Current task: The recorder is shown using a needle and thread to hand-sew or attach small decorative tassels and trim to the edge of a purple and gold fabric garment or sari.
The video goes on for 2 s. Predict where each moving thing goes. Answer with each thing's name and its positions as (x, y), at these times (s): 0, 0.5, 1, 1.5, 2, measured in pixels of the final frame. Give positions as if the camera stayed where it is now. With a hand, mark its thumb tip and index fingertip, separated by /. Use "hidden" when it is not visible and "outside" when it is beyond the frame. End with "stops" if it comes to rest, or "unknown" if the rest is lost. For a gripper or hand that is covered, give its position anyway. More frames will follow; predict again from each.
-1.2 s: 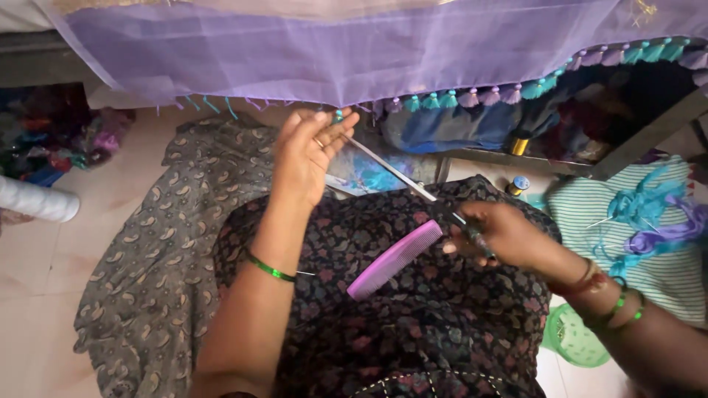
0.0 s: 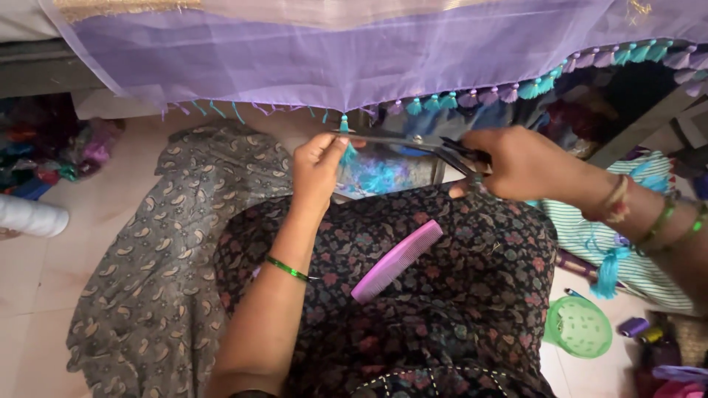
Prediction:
black-handled metal scissors: (429, 145) (415, 142) (480, 276) hidden hidden
turquoise thread bundle with needle: (347, 153) (345, 159) (360, 172) (394, 159) (416, 177)
left hand: (346, 140)/(357, 140) (344, 140)/(351, 139) (354, 156)/(363, 156) (380, 135)/(392, 134) (393, 194)/(387, 187)
right hand: (449, 196)/(467, 157) (466, 169)/(450, 153) (525, 299)/(500, 283) (413, 198)/(404, 185) (439, 178)/(441, 177)

